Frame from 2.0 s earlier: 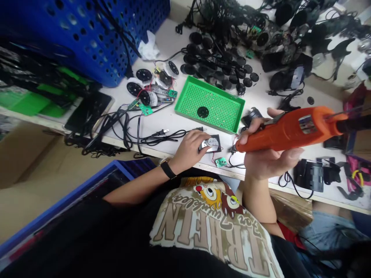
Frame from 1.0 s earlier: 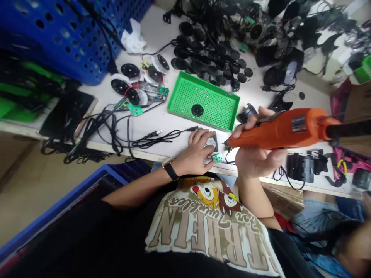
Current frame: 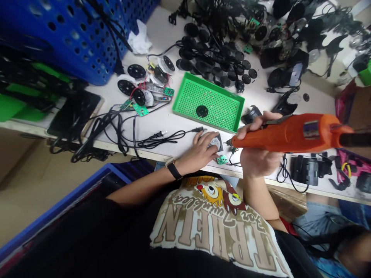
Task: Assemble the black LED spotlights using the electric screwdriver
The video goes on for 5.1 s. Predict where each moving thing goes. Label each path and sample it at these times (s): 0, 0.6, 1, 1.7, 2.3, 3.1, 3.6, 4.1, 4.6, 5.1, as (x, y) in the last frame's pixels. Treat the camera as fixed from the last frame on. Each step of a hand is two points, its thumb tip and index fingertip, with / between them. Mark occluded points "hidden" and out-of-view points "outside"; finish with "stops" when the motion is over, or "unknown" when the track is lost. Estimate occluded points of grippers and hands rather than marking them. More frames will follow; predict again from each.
orange electric screwdriver: (290, 134) (277, 138) (285, 138) (285, 149) (284, 147) (289, 146) (278, 141) (280, 130) (274, 131) (278, 133)
left hand: (217, 154)/(215, 153) (217, 156)/(217, 151) (209, 155)/(219, 150) (209, 153)/(215, 152) (213, 161)/(210, 158) (212, 149)/(215, 138) (211, 144)/(216, 137) (212, 144)/(216, 137) (212, 144)/(216, 137) (211, 144)/(214, 135)
right hand: (262, 147)/(265, 118) (244, 136)/(241, 128) (249, 134)/(246, 126) (255, 145)/(252, 134) (254, 144)/(250, 135) (254, 142)/(253, 129) (245, 138)/(244, 128) (247, 130)/(241, 128) (239, 130)/(234, 129) (243, 133)/(235, 126)

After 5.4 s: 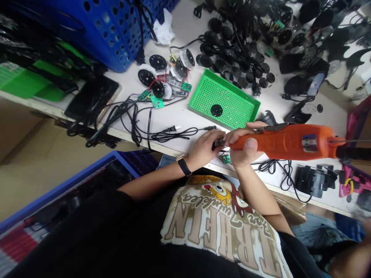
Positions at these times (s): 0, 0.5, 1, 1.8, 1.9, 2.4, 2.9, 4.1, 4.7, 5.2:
orange electric screwdriver: (287, 142) (281, 143) (288, 145) (303, 145) (320, 152) (285, 140) hidden (338, 127) (312, 136) (308, 148)
left hand: (221, 144)/(225, 135) (222, 144)/(225, 136) (223, 145)/(225, 136) (223, 148)/(226, 135) (224, 150)/(227, 138) (215, 145)/(216, 146) (213, 147)/(219, 145) (223, 144)/(224, 143) (220, 145)/(225, 143) (216, 144)/(230, 141)
right hand: (250, 139)/(245, 130) (244, 139)/(244, 129) (249, 140)/(241, 138) (262, 138)/(254, 131) (273, 143)/(264, 133) (252, 137)/(243, 134) unknown

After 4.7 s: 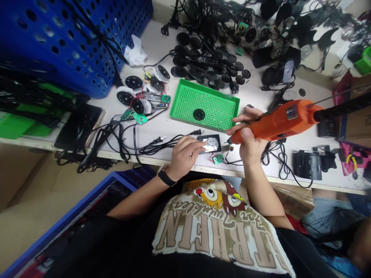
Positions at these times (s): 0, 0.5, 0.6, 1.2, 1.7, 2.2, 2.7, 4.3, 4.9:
orange electric screwdriver: (277, 122) (275, 133) (273, 134) (267, 132) (261, 125) (292, 156) (295, 158) (285, 131) (250, 138)
left hand: (205, 147)/(209, 144) (202, 146)/(216, 141) (203, 146)/(215, 141) (200, 147)/(215, 142) (201, 146)/(214, 143) (212, 157)/(207, 142) (216, 157)/(210, 141) (207, 156)/(209, 149) (208, 156)/(210, 149)
right hand: (243, 131)/(249, 112) (246, 134)/(240, 128) (244, 134)/(237, 132) (238, 133)/(234, 131) (232, 129)/(231, 125) (254, 157)/(243, 138) (257, 157)/(248, 138) (243, 131)/(235, 124) (220, 141)/(218, 129)

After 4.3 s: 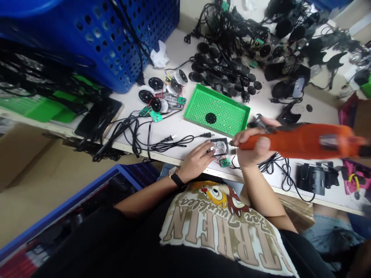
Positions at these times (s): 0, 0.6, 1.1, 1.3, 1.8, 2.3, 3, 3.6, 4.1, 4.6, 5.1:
orange electric screwdriver: (299, 141) (264, 145) (264, 148) (266, 145) (262, 145) (252, 138) (281, 139) (267, 133) (267, 129) (266, 133) (273, 146)
left hand: (215, 159)/(218, 152) (216, 158)/(218, 152) (215, 159)/(217, 152) (215, 159)/(218, 152) (216, 158)/(217, 152) (216, 158)/(216, 153) (223, 151)/(224, 142) (218, 147)/(222, 144) (220, 144)/(222, 142) (225, 149)/(215, 140) (219, 144)/(217, 135)
right hand: (258, 137)/(250, 130) (234, 144)/(233, 134) (237, 145)/(226, 142) (235, 143)/(228, 143) (232, 143)/(230, 134) (218, 140)/(217, 132) (255, 138)/(247, 134) (240, 134)/(233, 132) (245, 129)/(235, 128) (238, 147)/(238, 130) (243, 159)/(244, 138)

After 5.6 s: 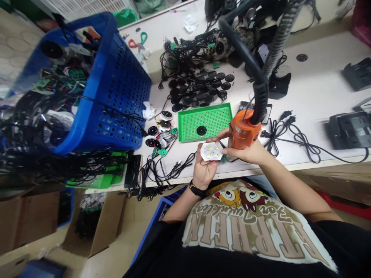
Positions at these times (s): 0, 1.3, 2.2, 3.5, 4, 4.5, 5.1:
orange electric screwdriver: (243, 130) (276, 119) (216, 92) (283, 107) (288, 117) (281, 122) (273, 123)
white LED module with clear lens: (212, 151) (216, 153) (216, 153) (217, 154) stops
black perforated disc: (201, 130) (201, 130) (193, 153) (215, 151) (214, 152) (217, 151) (218, 151)
small green circuit board with wires: (223, 158) (222, 167) stops
left hand: (207, 148)/(208, 139) (204, 152)/(208, 142) (196, 155)/(196, 146) (221, 156)/(216, 143) (222, 155)/(215, 144) (224, 154)/(219, 143) (224, 155)/(221, 143)
right hand: (219, 154)/(217, 140) (236, 132)/(241, 132) (191, 101)/(197, 97) (243, 110)/(240, 104) (245, 127)/(243, 121) (227, 137)/(229, 136) (220, 138)/(223, 129)

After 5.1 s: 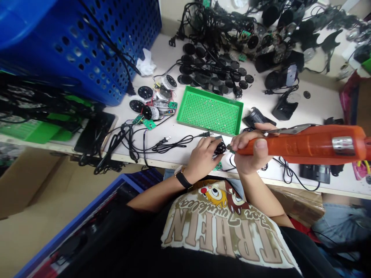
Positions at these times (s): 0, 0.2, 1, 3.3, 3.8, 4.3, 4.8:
orange electric screwdriver: (304, 144) (301, 145) (292, 150) (253, 106) stops
white LED module with clear lens: (219, 151) (219, 151) (217, 150) (163, 75) (192, 89) stops
black perforated disc: (220, 148) (220, 148) (218, 148) (166, 71) (191, 86) stops
black rectangular holder block: (217, 147) (217, 147) (217, 147) (217, 147) (217, 147) (224, 154) (223, 153)
left hand: (221, 153)/(223, 141) (220, 153)/(222, 141) (220, 151)/(222, 142) (176, 87)/(168, 74) (199, 116)/(196, 106) (220, 162)/(226, 146) (205, 143)/(201, 145)
right hand: (258, 139)/(255, 130) (255, 140)/(252, 132) (243, 141)/(245, 136) (265, 155)/(261, 152) (258, 154)/(255, 150) (249, 150)/(247, 147) (256, 150)/(258, 146)

